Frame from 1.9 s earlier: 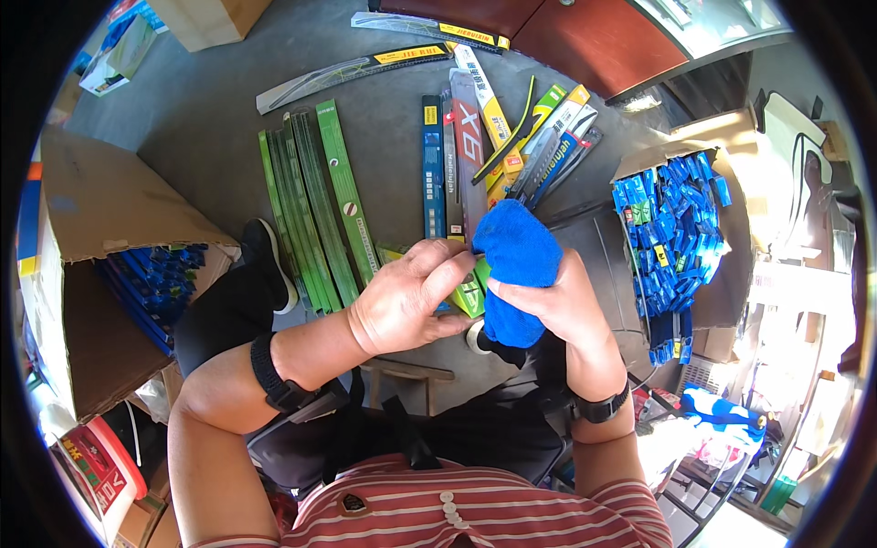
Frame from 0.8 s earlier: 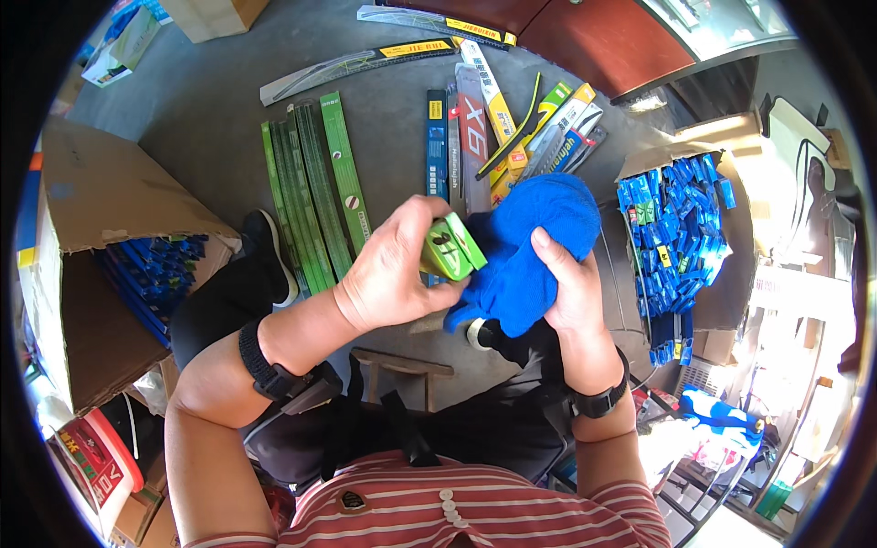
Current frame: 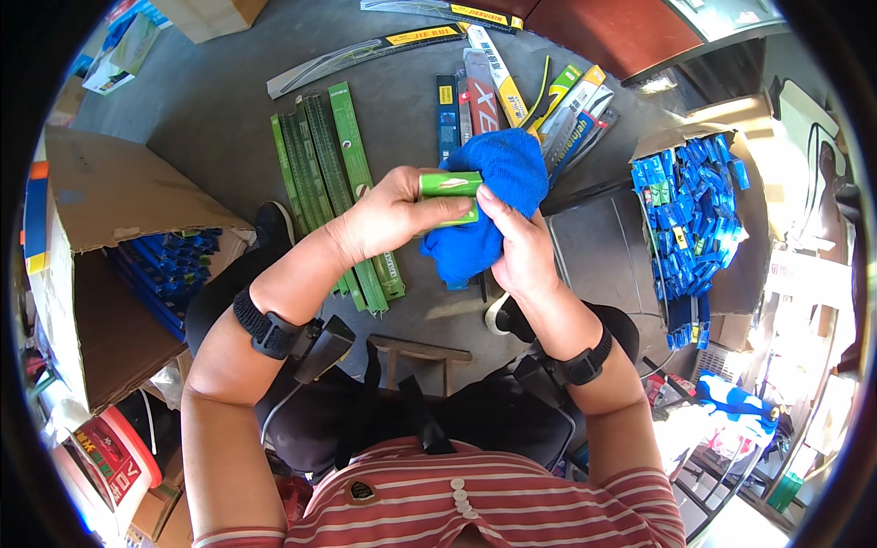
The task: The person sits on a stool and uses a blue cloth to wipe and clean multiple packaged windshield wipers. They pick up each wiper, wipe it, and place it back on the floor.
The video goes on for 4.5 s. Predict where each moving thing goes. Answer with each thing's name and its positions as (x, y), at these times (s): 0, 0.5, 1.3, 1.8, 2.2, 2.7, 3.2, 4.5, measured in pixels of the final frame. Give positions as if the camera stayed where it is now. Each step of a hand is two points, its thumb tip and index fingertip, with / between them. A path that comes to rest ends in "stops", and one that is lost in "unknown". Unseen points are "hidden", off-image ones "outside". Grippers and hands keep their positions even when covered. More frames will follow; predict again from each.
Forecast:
blue cloth: (493, 199) (475, 182) (490, 221) (491, 207) (517, 192) (327, 211) (501, 110) (392, 237)
shorter green and yellow wiper package: (449, 196) (420, 158) (308, 177) (408, 232) (395, 246) (410, 167) (529, 184) (407, 207)
left hand: (465, 208)/(474, 198) (433, 136)/(457, 134) (137, 144)/(165, 128) (214, 335)/(289, 303) (209, 484)/(224, 467) (365, 431)/(387, 400) (444, 441)/(461, 440) (311, 54)/(310, 53)
right hand: (483, 190)/(475, 172) (401, 243)/(427, 165) (489, 197)/(483, 197) (494, 182)/(475, 182) (538, 172)/(512, 170) (446, 195)/(377, 202) (573, 126)/(526, 115) (458, 283)/(419, 251)

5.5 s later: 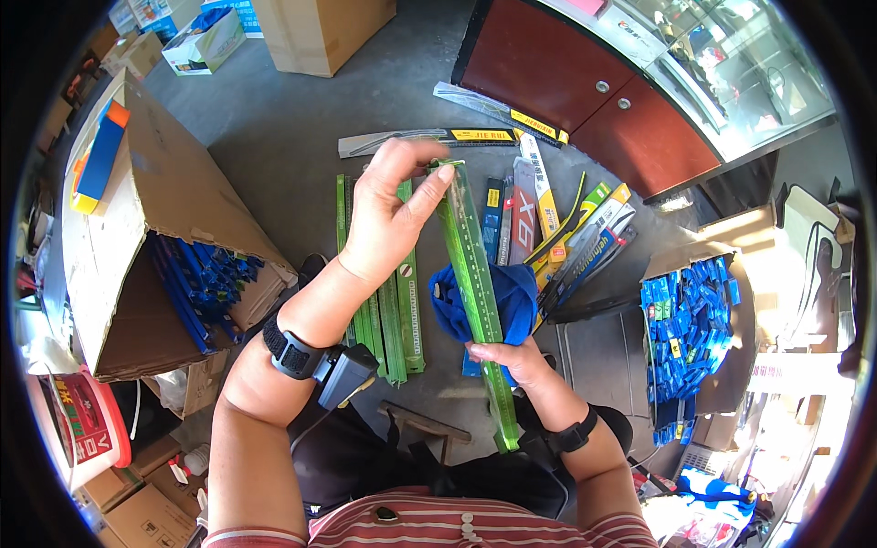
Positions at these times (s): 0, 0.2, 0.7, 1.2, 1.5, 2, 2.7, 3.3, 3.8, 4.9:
blue cloth: (504, 301) (507, 299) (510, 301) (514, 309) (518, 308) (542, 296) (620, 331) (610, 338) (609, 334) (656, 357)
shorter green and yellow wiper package: (477, 295) (479, 298) (469, 294) (466, 294) (470, 296) (507, 286) (418, 266) (421, 263) (421, 255) (412, 276)
green wiper package: (410, 295) (410, 295) (410, 295) (410, 295) (410, 295) (410, 295) (410, 295) (410, 295) (442, 201) (403, 241)
left hand: (443, 171)/(440, 160) (446, 173)/(446, 165) (440, 161)/(437, 155) (417, 156)/(441, 161) (451, 178)/(450, 166) (509, 354)/(495, 317) (417, 279)/(405, 276) (418, 292)/(385, 277) (417, 285)/(398, 282) (407, 301)/(406, 294)
right hand: (475, 346)/(473, 336) (475, 345)/(476, 338) (459, 350)/(465, 311) (451, 357)/(463, 319) (449, 348)/(469, 305) (487, 301)/(497, 281) (656, 338)/(622, 321) (661, 346)/(616, 343) (657, 346)/(616, 342) (700, 375)/(679, 355)

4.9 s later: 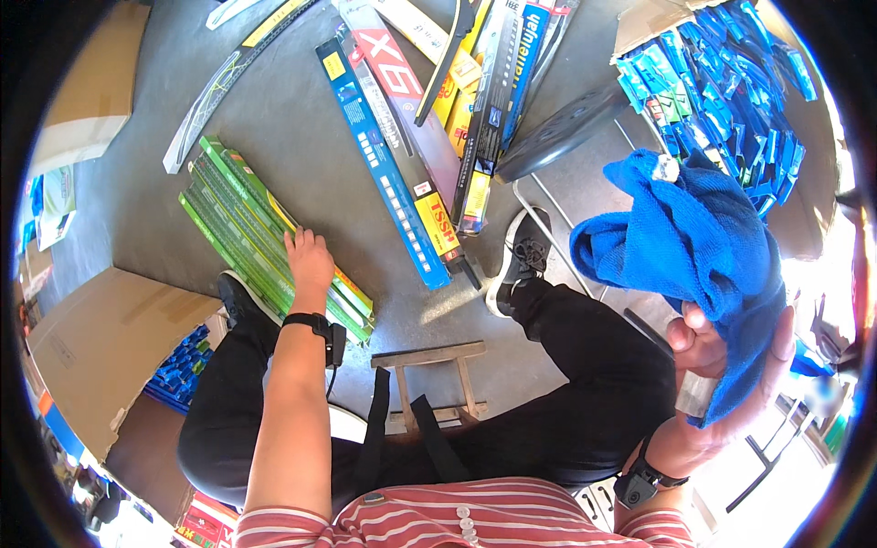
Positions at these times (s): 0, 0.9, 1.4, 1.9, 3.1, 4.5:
blue cloth: (692, 260) (665, 265) (660, 246) (658, 243) (674, 254) (277, 432)
shorter green and yellow wiper package: (295, 236) (290, 205) stops
longer green and yellow wiper package: (469, 89) (469, 89) (469, 89) (460, 52) (599, 145) (116, 356)
red and grey X6 wiper package: (400, 99) (400, 99) (368, 90) (357, 86) stops
left hand: (323, 249)/(318, 242) (444, 174)/(449, 154) (434, 134)/(417, 104) (436, 141)/(411, 113) (506, 197)/(539, 195) (259, 377)/(287, 317)
right hand: (789, 315)/(744, 259) (772, 318)/(714, 264) (768, 293)/(694, 252) (753, 305)/(650, 290) (706, 290)/(648, 235) (262, 431)/(212, 382)

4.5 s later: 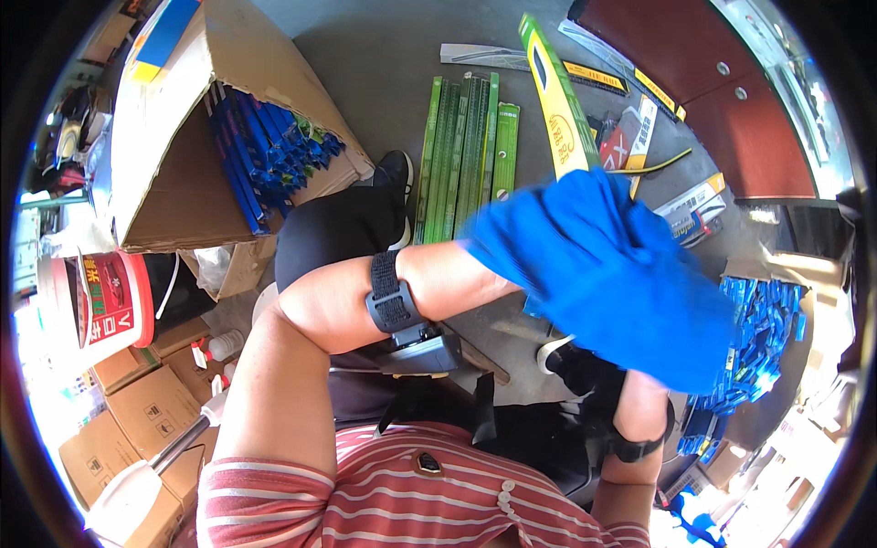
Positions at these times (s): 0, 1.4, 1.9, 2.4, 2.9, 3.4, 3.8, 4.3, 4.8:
blue cloth: (603, 274) (563, 317) (719, 253) (767, 318) (775, 347) (780, 357) (741, 296) (680, 287) (538, 355)
longer green and yellow wiper package: (559, 116) (680, 179) (698, 311) (705, 350) (726, 344) (740, 365) (706, 307) (681, 286) (612, 219)
left hand: (587, 242)/(584, 235) (599, 203)/(616, 211) (573, 364)/(605, 324) (565, 390)/(590, 359) (540, 300)/(540, 287) (539, 307)/(529, 296) (605, 312)/(586, 320) (626, 261)/(603, 254) (509, 38)/(533, 63)
right hand: (650, 264)/(663, 229) (566, 292)/(630, 253) (746, 243)/(744, 225) (782, 288)/(778, 283) (779, 310)/(782, 302) (781, 335)/(792, 316) (758, 276)/(753, 248) (654, 249)/(659, 254) (510, 364)/(504, 343)

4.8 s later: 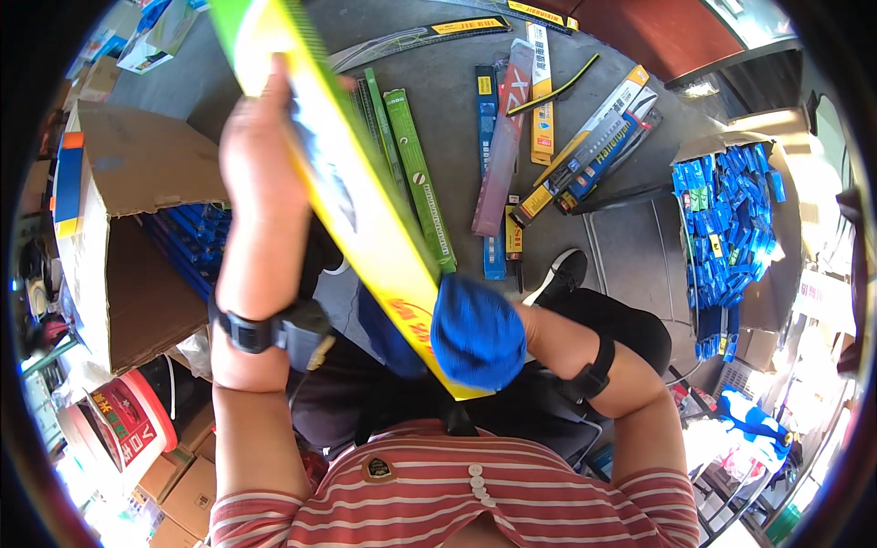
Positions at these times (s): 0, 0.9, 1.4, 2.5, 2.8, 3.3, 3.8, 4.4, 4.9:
blue cloth: (473, 329) (470, 334) (488, 325) (522, 309) (525, 310) (523, 304) stops
longer green and yellow wiper package: (343, 205) (393, 185) (379, 179) (410, 177) (411, 155) stops
left hand: (280, 68)/(320, 70) (337, 121)/(350, 124) (377, 169)/(359, 169) (406, 187)/(403, 168) (413, 180)/(409, 157) (446, 202)/(424, 171) (430, 189)/(423, 160) (426, 180)/(417, 151) (407, 178)/(405, 145)
right hand: (451, 347)/(430, 331) (468, 346)/(449, 270) (497, 362)/(442, 313) (508, 356)/(471, 324) (507, 356)/(473, 325) (507, 354)/(473, 322) stops

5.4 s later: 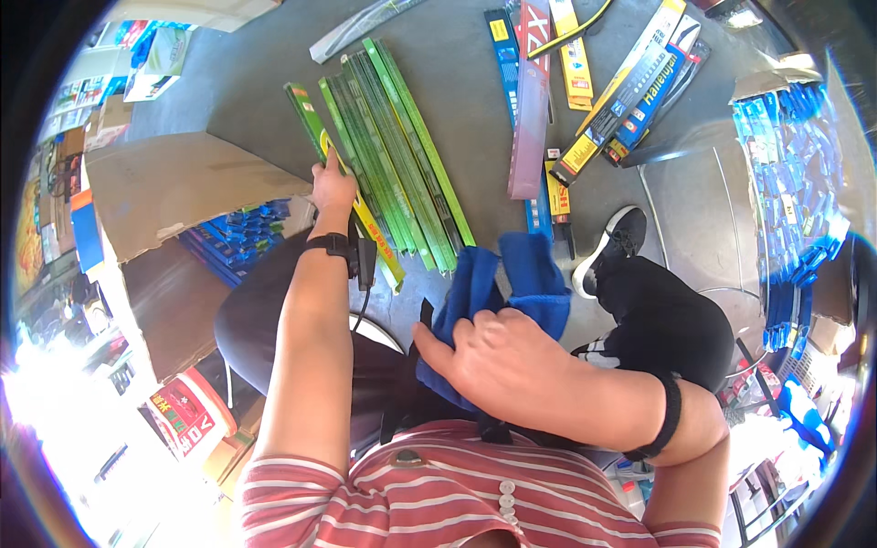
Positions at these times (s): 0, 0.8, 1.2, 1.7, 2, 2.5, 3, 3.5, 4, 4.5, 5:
blue cloth: (504, 295) (508, 282) (517, 290) (557, 304) (586, 321) (578, 318) (622, 212) (585, 170) (566, 192) (577, 205) (589, 216)
shorter green and yellow wiper package: (343, 185) (338, 158) (338, 147) stops
black and yellow JIERUIXIN wiper package: (623, 103) (623, 103) (623, 103) (623, 103) (635, 91) (610, 97) (640, 148) (632, 86) (686, 121) (650, 125) (637, 122)
left hand: (346, 181)/(330, 152) (352, 166)/(329, 167) (421, 158)/(409, 139) (545, 163)/(543, 136) (574, 185)/(565, 145) (520, 118)/(555, 139) (380, 208)/(480, 208) (299, 184)/(298, 175) (321, 168)/(342, 162) (309, 185)/(336, 168) (365, 171)/(347, 173)
right hand: (471, 361)/(431, 326) (489, 347)/(448, 313) (483, 352)/(447, 318) (513, 376)/(480, 338) (540, 381)/(517, 344) (580, 332)/(574, 261) (701, 120)/(629, 66) (650, 82)/(612, 21) (620, 149)/(609, 47) (651, 148)/(632, 57) (673, 206)/(646, 48)

